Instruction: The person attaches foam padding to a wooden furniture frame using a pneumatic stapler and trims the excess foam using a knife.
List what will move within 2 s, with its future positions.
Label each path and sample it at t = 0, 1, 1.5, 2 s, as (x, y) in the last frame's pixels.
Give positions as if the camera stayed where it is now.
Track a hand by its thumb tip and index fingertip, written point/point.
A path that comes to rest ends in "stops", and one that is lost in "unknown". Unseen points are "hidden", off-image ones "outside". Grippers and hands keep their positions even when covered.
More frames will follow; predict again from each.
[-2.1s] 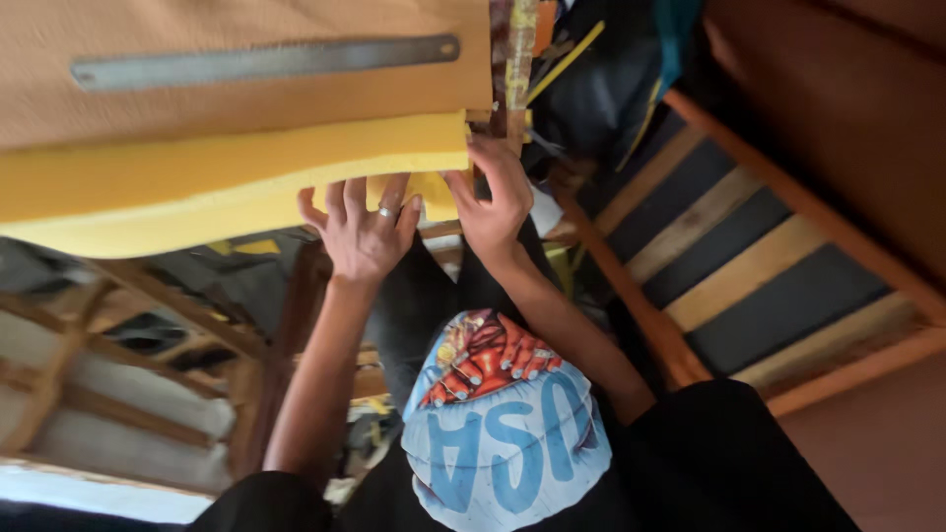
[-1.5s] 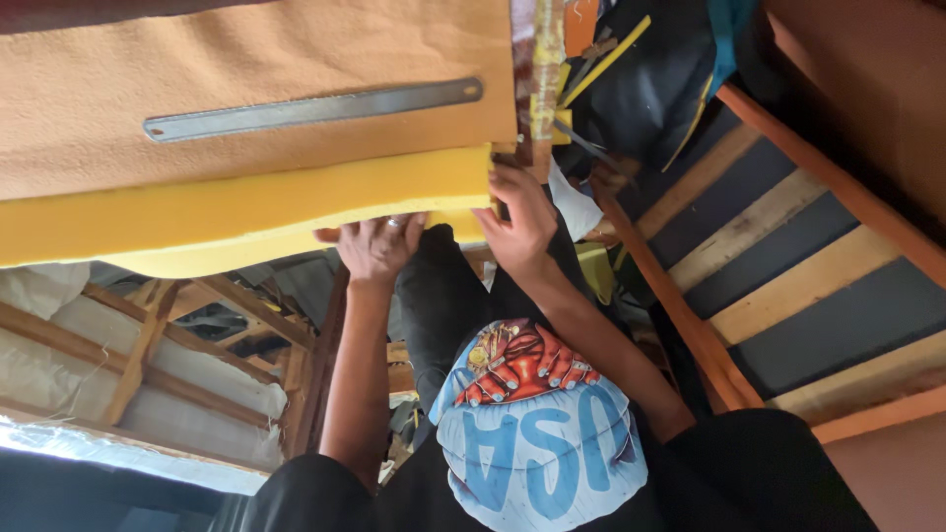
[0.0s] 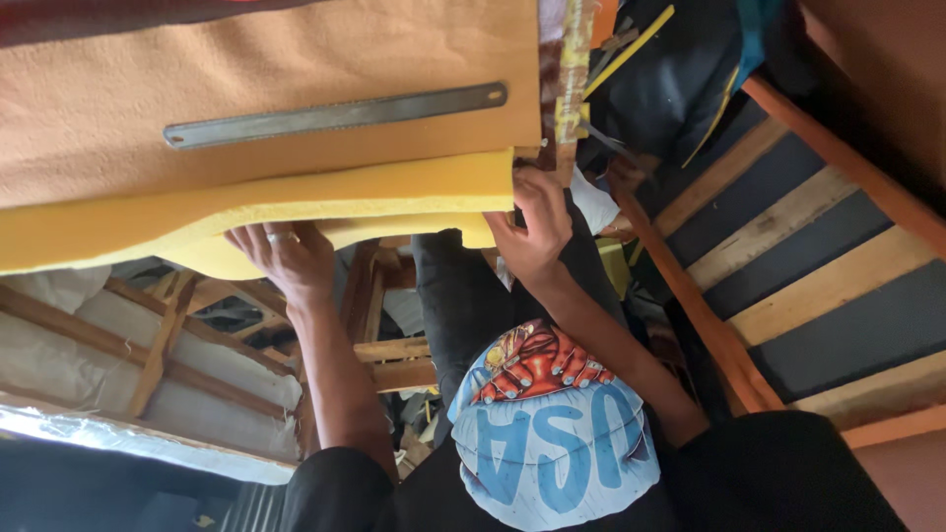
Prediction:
yellow foam sheet with notched end: (273, 241) (317, 221) (323, 160) (329, 160)
left hand: (296, 202)/(266, 181) (493, 212)/(504, 189) (537, 218)/(537, 182) (519, 199)/(525, 153)
right hand: (487, 191)/(505, 179) (520, 181)/(523, 164) unknown

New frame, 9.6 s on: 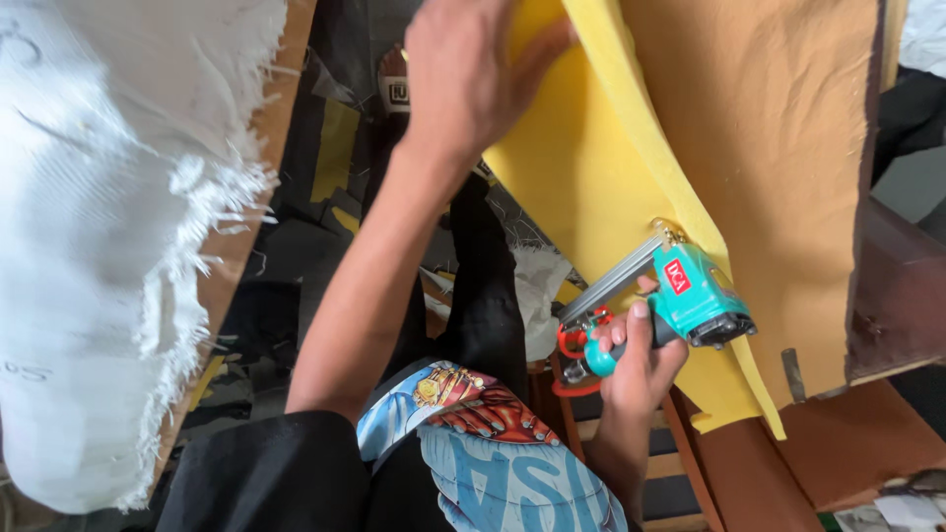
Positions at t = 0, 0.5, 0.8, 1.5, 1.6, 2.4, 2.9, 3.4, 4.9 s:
teal pneumatic stapler with red hose: (673, 296) (648, 274) (646, 260) (658, 273) (645, 279) (628, 237) (622, 200) (582, 406) (856, 452)
long flat metal knife blade: (792, 374) (792, 374) (792, 374) (792, 374) (792, 374) (792, 374) (792, 374) (792, 374) (813, 403)
yellow foam sheet with notched end: (576, 170) (570, 165) (571, 164) (538, 153) (543, 153) (556, 163) (558, 142) (548, 247) (701, 340)
left hand: (575, 23)/outside (580, 53)/outside (585, 64)/outside (557, 178)/(603, 133) (540, 168)/(587, 130) (543, 122)/(555, 68) (540, 104)/(548, 61) (486, 114)/(468, 82) (773, 433)/(759, 418)
right hand: (636, 302)/(643, 279) (605, 276)/(617, 250) (605, 266)/(617, 250) (620, 275)/(629, 250) (604, 280)/(615, 254) (578, 248)/(601, 220) (568, 221)/(587, 202) (569, 431)/(581, 416) (919, 453)/(924, 447)

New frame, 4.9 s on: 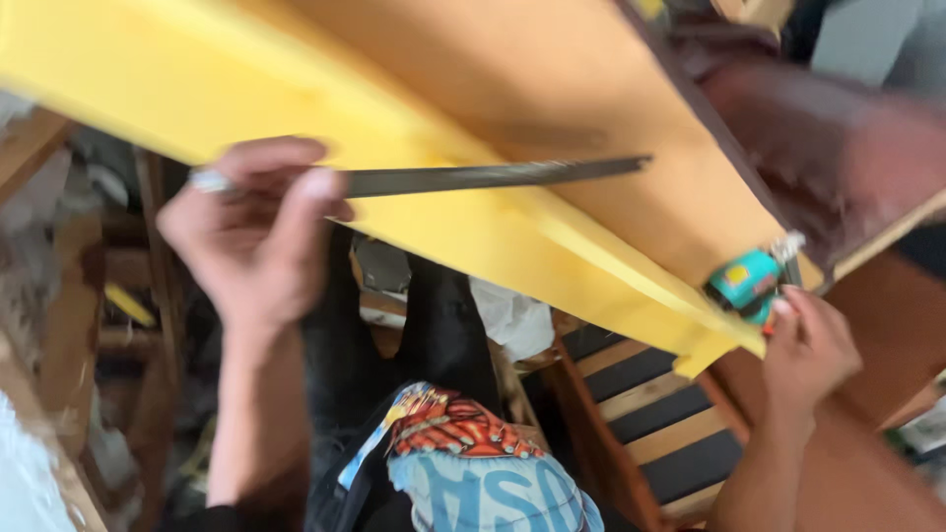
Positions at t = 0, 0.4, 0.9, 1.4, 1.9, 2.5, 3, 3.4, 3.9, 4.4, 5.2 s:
long flat metal knife blade: (458, 177) (452, 78) outside outside outside outside (377, 15) (433, 79) (476, 109) (413, 143) (429, 156)
yellow foam sheet with notched end: (399, 199) (399, 199) (404, 175) (409, 174) (416, 177) (392, 166) (419, 166) (447, 160) (401, 137) (396, 146) (378, 130)
left hand: (328, 164)/(318, 157) (336, 253)/(321, 241) (305, 36)/(303, 34) (307, 33)/(325, 39) (304, 23)/(326, 36) (276, 12)/(292, 30) (296, 5)/(302, 22) (317, 10)/(316, 30) (332, 90)/(317, 69) (369, 144)/(377, 144) (353, 125)/(351, 128)
right hand: (778, 300)/(777, 290) (452, 260)/(452, 235) (391, 64)/(400, 31) outside outside outside (257, 26)/(288, 30) (326, 90)/(326, 77) (391, 126)/(404, 107) (348, 132)/(361, 129) (357, 163)/(377, 161)

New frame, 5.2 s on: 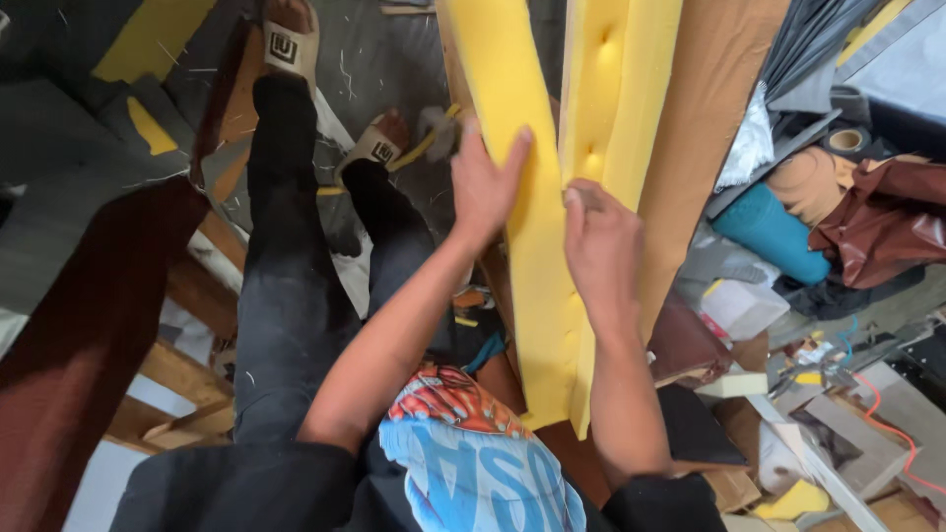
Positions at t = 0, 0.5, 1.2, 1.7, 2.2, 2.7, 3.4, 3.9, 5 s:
long flat metal knife blade: (584, 198) (560, 204) (571, 217) (572, 196) (584, 144) (608, 162) (585, 193) (600, 217) (560, 289)
yellow foam sheet with notched end: (520, 148) (494, 147) (493, 139) (499, 134) (490, 124) (490, 114) (483, 119) (488, 141) (480, 184)
left hand: (526, 140)/(500, 134) (523, 195)/(496, 188) (512, 157)/(487, 154) (508, 128)/(476, 120) (514, 158)/(493, 147) (508, 128)/(486, 122) (502, 129)/(473, 120) (516, 190)/(490, 179) (513, 260)/(492, 246)
right hand: (582, 190)/(582, 193) (565, 202)/(568, 193) (571, 208)/(571, 199) (569, 183)/(569, 182) (570, 133)/(564, 124) (611, 158)/(606, 145) (573, 191)/(571, 183) (593, 217)/(588, 202) (555, 287)/(556, 274)

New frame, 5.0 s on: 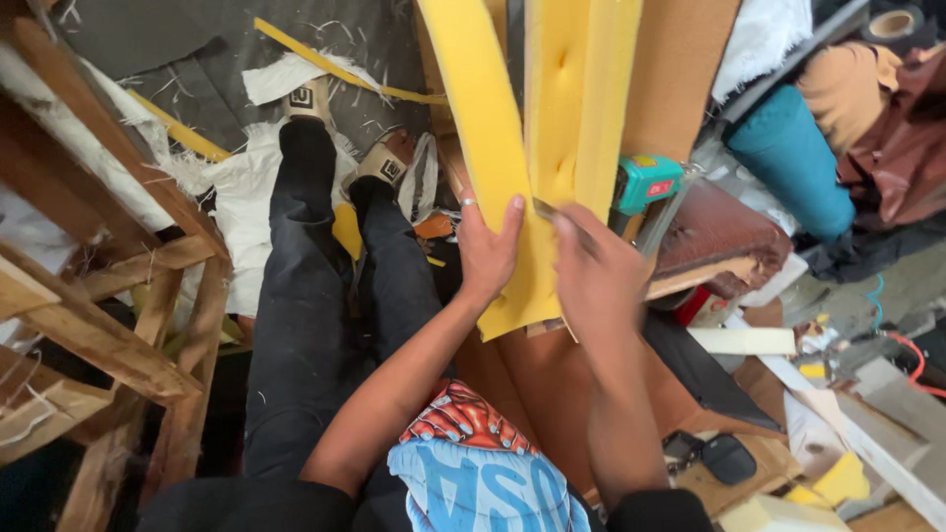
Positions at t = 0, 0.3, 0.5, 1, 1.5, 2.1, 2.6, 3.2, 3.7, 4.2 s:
long flat metal knife blade: (566, 226) (548, 228) (589, 276) (593, 290) (564, 289) (541, 292) outside (764, 7) stops
yellow foam sheet with notched end: (480, 111) (479, 122) (470, 118) (471, 113) (459, 123) (460, 116) outside (531, 99) (533, 167) (577, 60)
left hand: (516, 197)/(492, 183) (514, 191)/(491, 177) (517, 215)/(492, 195) (520, 252)/(502, 242) (513, 239)/(494, 237) (505, 238)/(489, 230) outside (599, 277)/(598, 256) (502, 69)/(525, 69) (532, 29)/outside
right hand: (562, 221)/(563, 208) (547, 222)/(550, 211) (588, 282)/(592, 262) (594, 297)/(594, 279) (569, 300)/(570, 284) (538, 295)/(537, 286) (892, 147)/(903, 107) (680, 290)/(680, 266) (565, 301)/(559, 285) (585, 285)/(584, 277)

